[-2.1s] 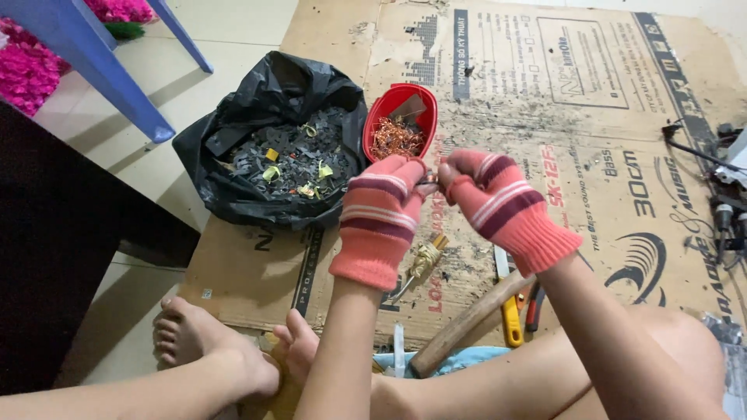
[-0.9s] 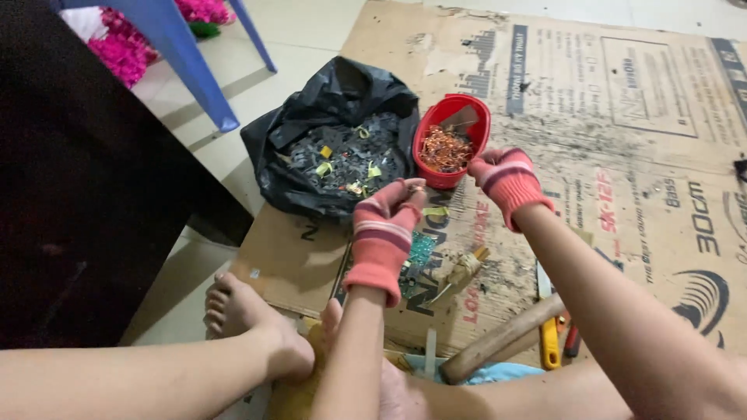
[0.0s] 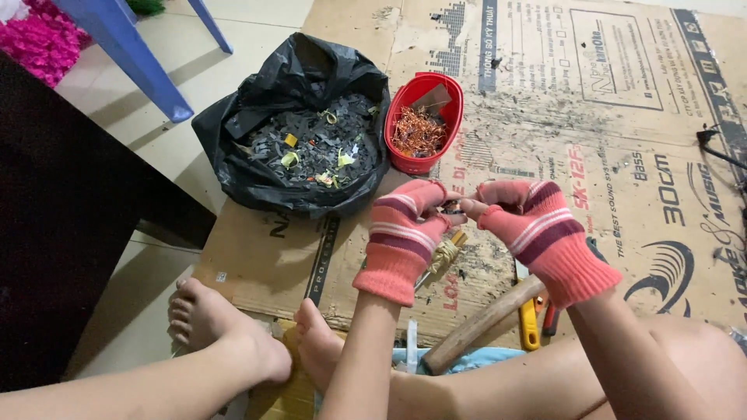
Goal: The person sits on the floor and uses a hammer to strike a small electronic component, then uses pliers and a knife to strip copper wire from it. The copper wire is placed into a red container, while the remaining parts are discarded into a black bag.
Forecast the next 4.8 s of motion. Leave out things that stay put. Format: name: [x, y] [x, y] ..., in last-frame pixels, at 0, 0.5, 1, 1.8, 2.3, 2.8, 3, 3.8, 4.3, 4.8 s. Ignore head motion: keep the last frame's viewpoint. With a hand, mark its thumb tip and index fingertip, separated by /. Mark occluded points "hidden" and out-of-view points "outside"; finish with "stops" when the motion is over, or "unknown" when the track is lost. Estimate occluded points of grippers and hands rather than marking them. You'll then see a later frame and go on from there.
small dark component with copper winding: [452, 208] [478, 213] [520, 222] [526, 228] [468, 213] [420, 200] [408, 180] [466, 221] [494, 218] [405, 178]
left hand: [458, 221]/[461, 198] [485, 225]/[485, 207] [519, 235]/[516, 217] [526, 237]/[529, 225] [498, 253]/[508, 239] [422, 203]/[421, 191] [421, 192]/[408, 163] [460, 229]/[464, 204] [483, 226]/[490, 204] [413, 183]/[408, 157]
right hand: [468, 210]/[468, 207] [507, 218]/[500, 227] [537, 228]/[539, 227] [549, 249]/[551, 251] [581, 249]/[585, 232] [468, 143]/[467, 143] [427, 132]/[424, 132] [477, 213]/[475, 214] [512, 211]/[506, 219] [565, 230]/[556, 227]

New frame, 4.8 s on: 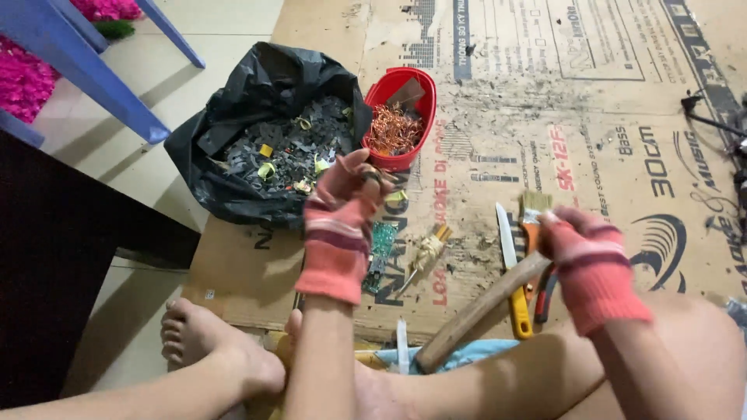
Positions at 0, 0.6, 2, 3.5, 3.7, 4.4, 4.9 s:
small dark component with copper winding: [371, 177] [401, 177] [361, 179] [475, 189] [470, 193] [452, 191] [471, 210]
left hand: [380, 181]/[372, 156] [402, 187]/[397, 168] [357, 179]/[361, 165] [474, 192]/[480, 175] [469, 194]/[475, 175] [447, 196]/[455, 178] [468, 210]/[473, 190]
right hand: [546, 214]/[539, 211] [403, 119]/[403, 119] [397, 132]/[396, 131] [494, 199]/[483, 206] [498, 199]/[487, 206] [470, 206]/[462, 205] [490, 204]/[483, 213]

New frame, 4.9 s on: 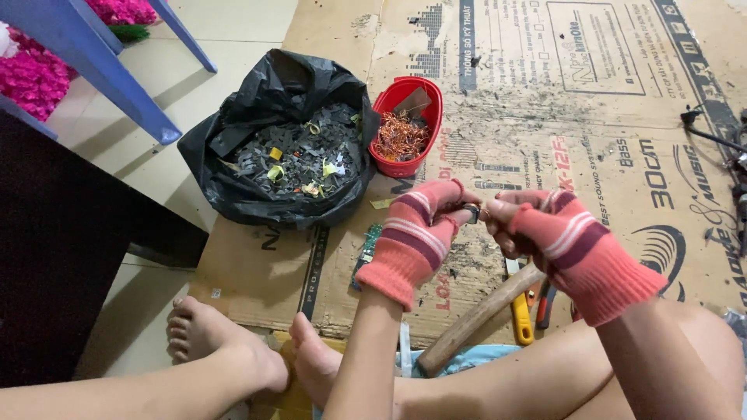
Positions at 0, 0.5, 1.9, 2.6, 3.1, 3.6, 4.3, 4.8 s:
small dark component with copper winding: [473, 212] [484, 204] [503, 207] [468, 263] [353, 247] [333, 254] [339, 256] [341, 252]
left hand: [470, 212]/[475, 193] [481, 205]/[483, 188] [508, 206]/[501, 196] [448, 266]/[457, 261] [355, 250]/[353, 251] [339, 257]/[337, 257] [342, 258]/[336, 254] [346, 254]/[340, 251]
right hand: [491, 207]/[485, 216] [503, 216]/[499, 213] [518, 203]/[512, 218] [481, 268]/[479, 282] [428, 157]/[424, 165] [443, 228]/[426, 210] [423, 264]/[419, 258] [413, 215]/[417, 213]

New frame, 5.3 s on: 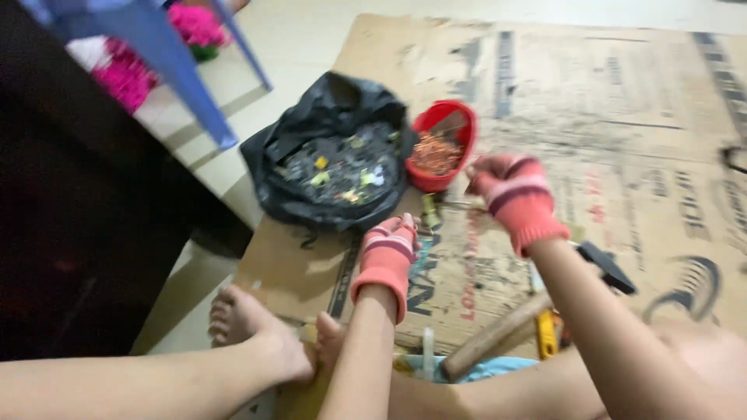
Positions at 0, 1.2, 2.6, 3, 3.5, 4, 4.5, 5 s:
small dark component with copper winding: hidden hidden [602, 277] [576, 286] [573, 303] [556, 298] [558, 280] [510, 272]
left hand: [415, 220]/[413, 221] [613, 279]/[596, 270] [593, 293]/[602, 257] [567, 285]/[598, 269] [565, 293]/[594, 280] [546, 294]/[567, 283] [539, 295]/[559, 286] [505, 283]/[511, 278]
right hand: [471, 181]/[467, 171] [627, 281]/[634, 289] [614, 289]/[601, 281] [606, 292]/[587, 283] [597, 315]/[575, 315] [571, 306]/[559, 318] [578, 289]/[562, 292] [535, 283]/[520, 279]

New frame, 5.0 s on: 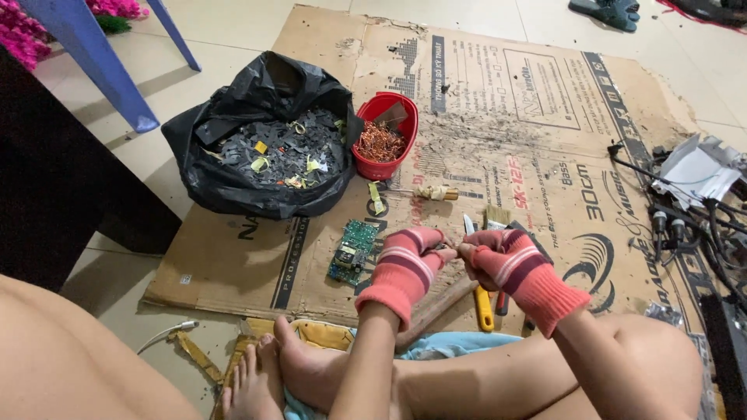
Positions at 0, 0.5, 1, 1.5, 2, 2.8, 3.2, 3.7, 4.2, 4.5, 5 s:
small dark component with copper winding: [451, 245] [417, 215] [424, 196] [423, 227] [424, 235] [421, 240] [443, 222] [468, 202] [492, 182] stops
hammer with wooden handle: [449, 299] [449, 299] [449, 299] [449, 299] [449, 299] [459, 281] [469, 302] [510, 240] [501, 225] [510, 226] [542, 170]
screwdriver with cloth-wrapped handle: [432, 192] [432, 192] [432, 192] [432, 192] [432, 192] [432, 192] [432, 192] [432, 192] [428, 193] [413, 225] [399, 223]
left hand: [446, 255]/[451, 251] [422, 223]/[419, 218] [424, 224]/[426, 208] [426, 254]/[423, 241] [418, 263]/[408, 249] [415, 267]/[407, 251] [453, 223]/[448, 215] [465, 191]/[464, 180] [430, 203]/[433, 194] [427, 228]/[428, 223] [424, 244]/[424, 233]
right hand: [473, 252]/[459, 250] [483, 255]/[484, 269] [459, 266]/[464, 284] [459, 280]/[455, 288] [460, 281]/[457, 294] [448, 281]/[448, 298] [479, 266]/[473, 268] [520, 233]/[536, 205] [506, 227]/[514, 201] [507, 230]/[517, 207] [531, 186]/[544, 178]

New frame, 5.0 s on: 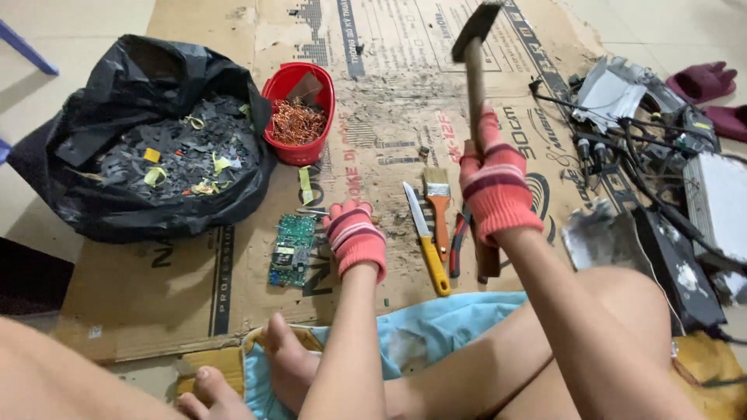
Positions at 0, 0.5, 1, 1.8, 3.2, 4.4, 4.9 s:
hammer with wooden handle: [479, 123] [496, 138] [484, 181] [533, 78] [468, 89] [515, 233] [506, 234]
left hand: [375, 229]/[373, 216] [374, 236]/[369, 222] [371, 238]/[367, 224] [371, 236]/[365, 221] [372, 231]/[365, 218] [406, 198]/[395, 181] [510, 119]/[505, 104]
right hand: [472, 146]/[483, 134] [493, 131]/[482, 142] [469, 184]/[474, 161] [526, 56]/[525, 36] [449, 90]/[456, 53] [506, 223]/[519, 204] [509, 208]/[522, 199]

